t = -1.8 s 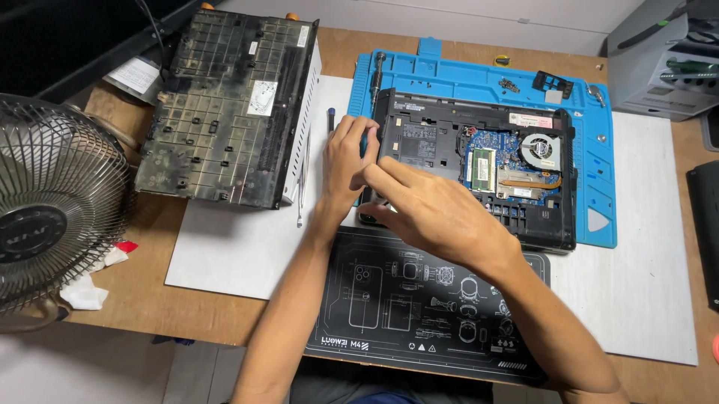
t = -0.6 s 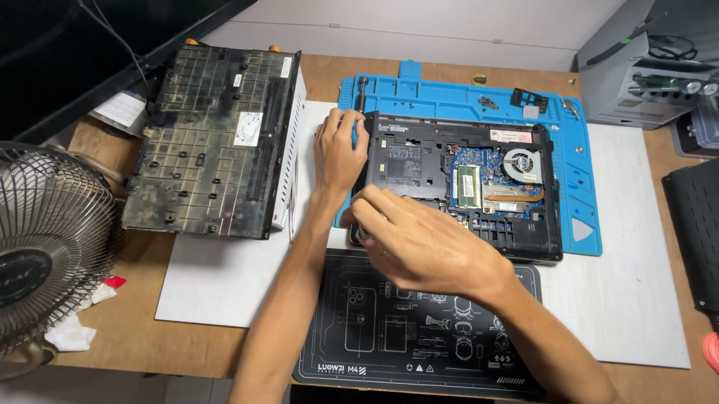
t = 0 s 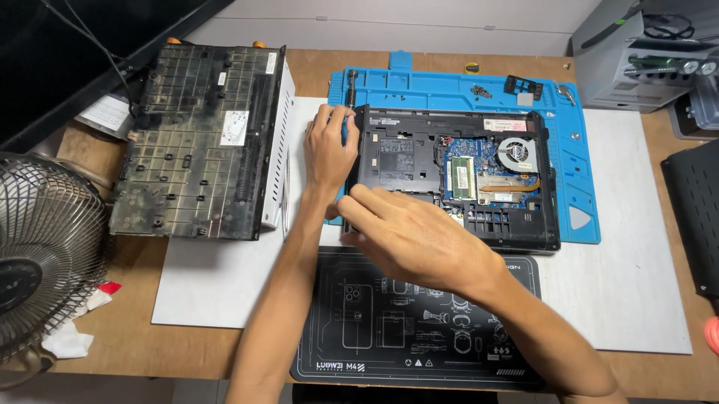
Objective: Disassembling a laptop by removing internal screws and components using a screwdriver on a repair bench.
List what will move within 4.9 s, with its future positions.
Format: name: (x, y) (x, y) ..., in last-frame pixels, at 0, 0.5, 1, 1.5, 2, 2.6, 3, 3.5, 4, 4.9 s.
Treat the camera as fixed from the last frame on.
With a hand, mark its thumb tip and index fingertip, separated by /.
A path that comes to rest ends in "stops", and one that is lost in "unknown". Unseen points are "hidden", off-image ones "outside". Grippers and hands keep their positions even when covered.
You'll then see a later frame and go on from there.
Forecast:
right hand: (349, 232)/(359, 227) (349, 231)/(349, 216) (344, 232)/(364, 220) (344, 238)/(361, 221) (360, 232)/(358, 225) (347, 233)/(360, 223) (355, 236)/(356, 230) (365, 225)/(349, 222) (346, 231)/(354, 230) (356, 237)/(358, 235)

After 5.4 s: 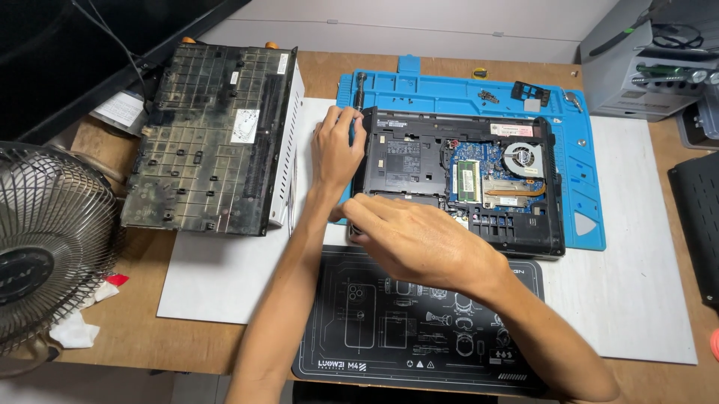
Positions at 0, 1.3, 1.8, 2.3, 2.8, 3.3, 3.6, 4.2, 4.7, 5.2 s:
black and silver precision screwdriver: hidden (352, 222) (380, 210) (554, 116) (557, 114) (555, 115) (550, 119) stops
right hand: (365, 240)/(349, 224) (360, 234)/(348, 220) (387, 226)/(368, 206) (536, 129)/(551, 115) (550, 117)/(562, 108) (549, 118)/(558, 112) (555, 122)/(549, 116) (538, 105)/(560, 98) (548, 118)/(552, 98) (551, 111)/(551, 91)

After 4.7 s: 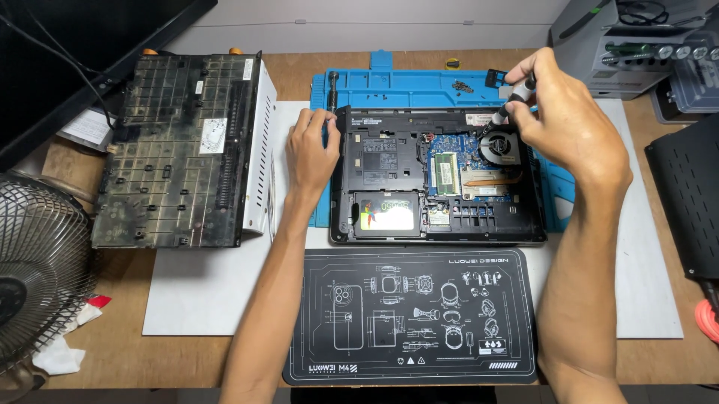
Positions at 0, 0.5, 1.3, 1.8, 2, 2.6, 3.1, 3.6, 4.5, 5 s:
right hand: (514, 106)/(517, 85) (516, 99)/(516, 79) (518, 98)/(517, 57) (506, 98)/(520, 60) (502, 94)/(519, 80) (514, 85)/(524, 69) (521, 86)/(523, 65) (507, 90)/(517, 74) (514, 82)/(517, 60) (516, 81)/(517, 63)

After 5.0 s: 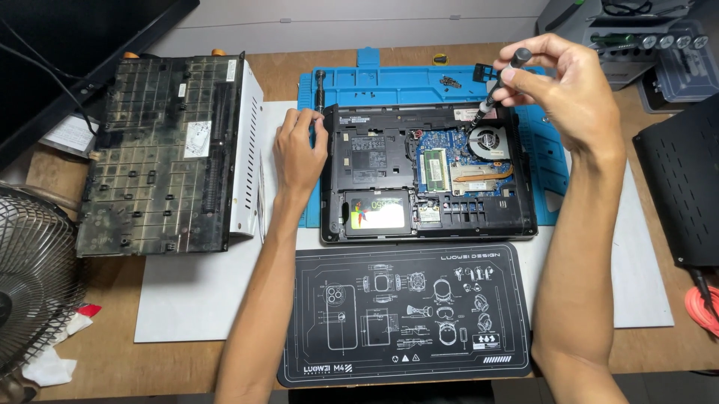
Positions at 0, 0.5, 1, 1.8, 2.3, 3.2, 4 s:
black and silver precision screwdriver: (498, 88) (498, 87) (500, 85) (496, 86) (407, 107) (346, 148) (332, 156)
right hand: (500, 75)/(501, 57) (501, 72)/(502, 56) (503, 71)/(505, 50) (497, 74)/(502, 57) (411, 105)/(411, 90) (342, 149)/(349, 130) (327, 166)/(330, 149)

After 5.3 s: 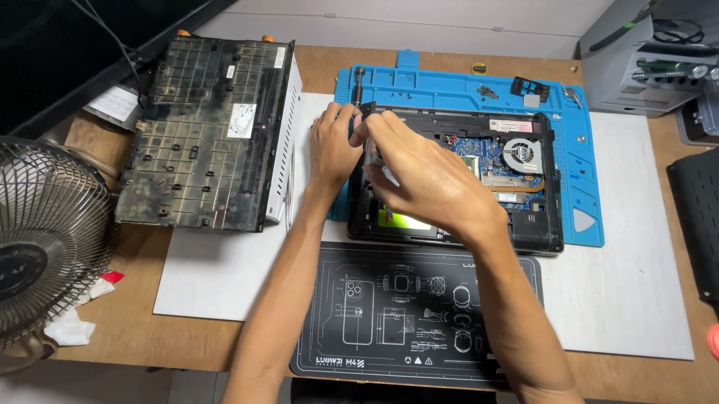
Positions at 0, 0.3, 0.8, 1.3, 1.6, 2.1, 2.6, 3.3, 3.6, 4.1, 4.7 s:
right hand: (374, 168)/(368, 149) (350, 162)/(380, 144) (351, 152)/(384, 139) (352, 157)/(376, 150) (381, 180)/(387, 155) (372, 169)/(382, 154) (366, 172)/(376, 154) (369, 173)/(378, 150) (366, 168)/(366, 155) (375, 172)/(360, 155) (370, 169)/(356, 148)

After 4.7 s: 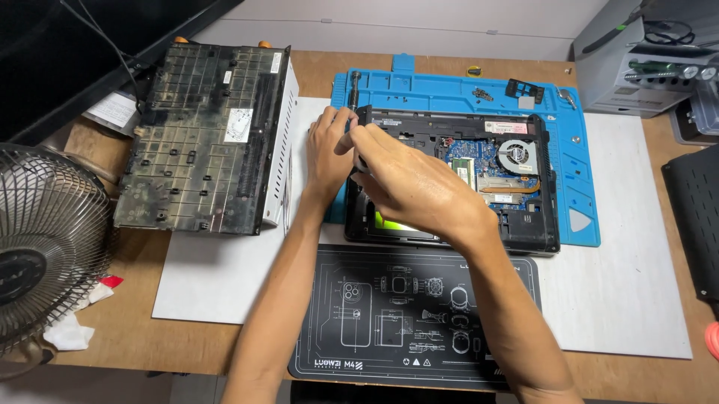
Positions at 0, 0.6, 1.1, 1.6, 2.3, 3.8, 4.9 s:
black and silver precision screwdriver: (359, 162) (362, 163) (363, 160) (366, 157) (387, 106) (346, 85) (362, 59)
left hand: (352, 123)/(354, 129) (353, 121)/(355, 127) (362, 133)/(355, 124) (360, 135)/(355, 124) (352, 116)/(360, 104) (362, 103)/(362, 86) (373, 84)/(361, 94)
right hand: (365, 172)/(350, 151) (358, 180)/(362, 158) (380, 180)/(345, 135) (369, 182)/(351, 147) (391, 110)/(386, 102) (433, 80)/(441, 64) (428, 89)/(430, 80)

